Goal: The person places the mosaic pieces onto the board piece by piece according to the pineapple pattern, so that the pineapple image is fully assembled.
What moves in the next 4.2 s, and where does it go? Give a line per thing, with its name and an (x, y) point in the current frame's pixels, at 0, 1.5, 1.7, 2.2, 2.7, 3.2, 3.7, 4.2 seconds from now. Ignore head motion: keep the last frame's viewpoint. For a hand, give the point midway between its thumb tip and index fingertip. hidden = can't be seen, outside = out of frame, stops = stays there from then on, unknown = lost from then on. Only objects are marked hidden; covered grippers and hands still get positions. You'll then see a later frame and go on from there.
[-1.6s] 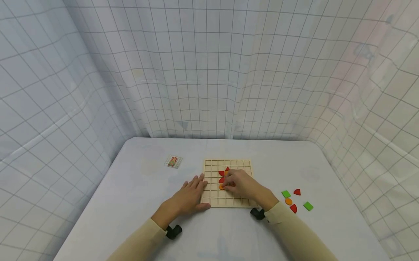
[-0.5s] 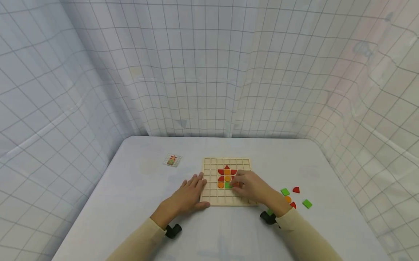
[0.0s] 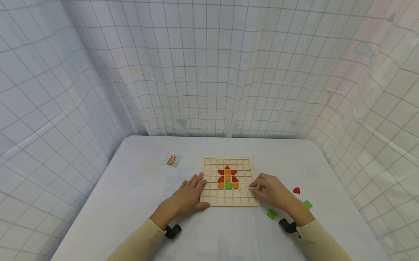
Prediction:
orange round mosaic piece: hidden (287, 200) (287, 199) (283, 196) (274, 194) (262, 192) (247, 192) (238, 193)
right hand: (244, 191) (278, 200) (278, 200) (273, 196) (266, 195) (254, 194) (239, 194) (230, 195)

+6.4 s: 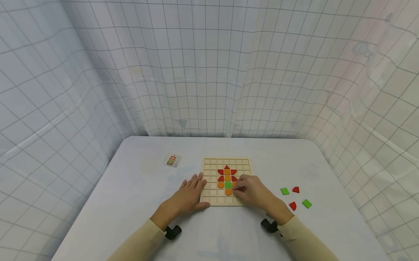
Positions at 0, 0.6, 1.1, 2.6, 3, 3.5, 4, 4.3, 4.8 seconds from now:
green square mosaic piece: (285, 191) (285, 191) (285, 191) (279, 190) (272, 189) (263, 189) (252, 190) (245, 192) (240, 194)
right hand: (226, 193) (249, 186) (269, 189) (269, 191) (263, 190) (255, 190) (244, 192) (237, 193) (233, 195)

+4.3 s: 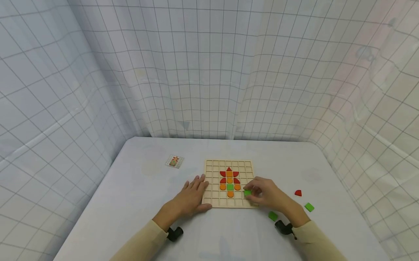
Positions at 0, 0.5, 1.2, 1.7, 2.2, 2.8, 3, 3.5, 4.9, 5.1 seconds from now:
green square mosaic piece: (247, 194) (242, 195) (238, 195) stops
green square mosaic piece: (273, 216) (273, 216) (273, 216) (273, 216) (273, 216) (273, 216) (273, 215) (273, 214) (252, 199) (245, 196)
right hand: (239, 195) (235, 197) (231, 197) (232, 196) (248, 200) (263, 215) (264, 216) (264, 215) (244, 200) (238, 198)

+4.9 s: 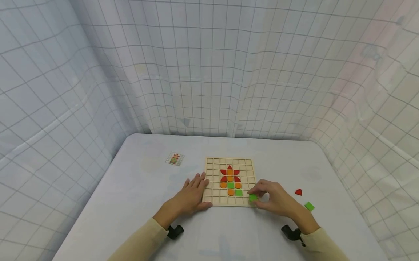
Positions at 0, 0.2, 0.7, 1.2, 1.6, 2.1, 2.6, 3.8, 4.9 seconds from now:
green square mosaic piece: (253, 198) (245, 195) (234, 192) (227, 194) stops
right hand: (244, 199) (238, 197) (226, 193) (219, 195) (218, 195) (218, 195) (214, 195) (242, 192) (296, 204)

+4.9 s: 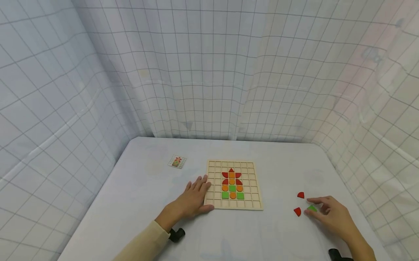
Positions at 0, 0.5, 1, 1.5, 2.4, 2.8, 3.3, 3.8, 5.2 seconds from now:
green square mosaic piece: (312, 209) (312, 210) (310, 210) (302, 205) (269, 197) (257, 198) (243, 203) (238, 204) (233, 203)
right hand: (299, 207) (306, 211) (303, 210) (296, 208) (265, 199) (251, 199) (237, 204) (232, 206) (226, 205)

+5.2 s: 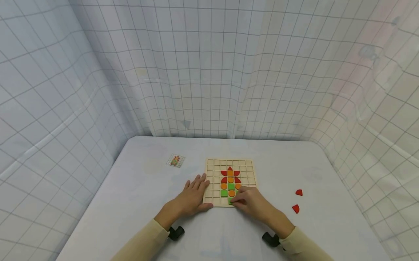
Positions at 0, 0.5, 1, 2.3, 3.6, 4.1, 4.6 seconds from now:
red quarter-circle mosaic piece: (296, 209) (296, 209) hidden (294, 209) (260, 202) (247, 201) (243, 201)
right hand: (225, 203) (228, 203) (255, 198) (285, 211) (251, 204) (237, 202) (233, 204)

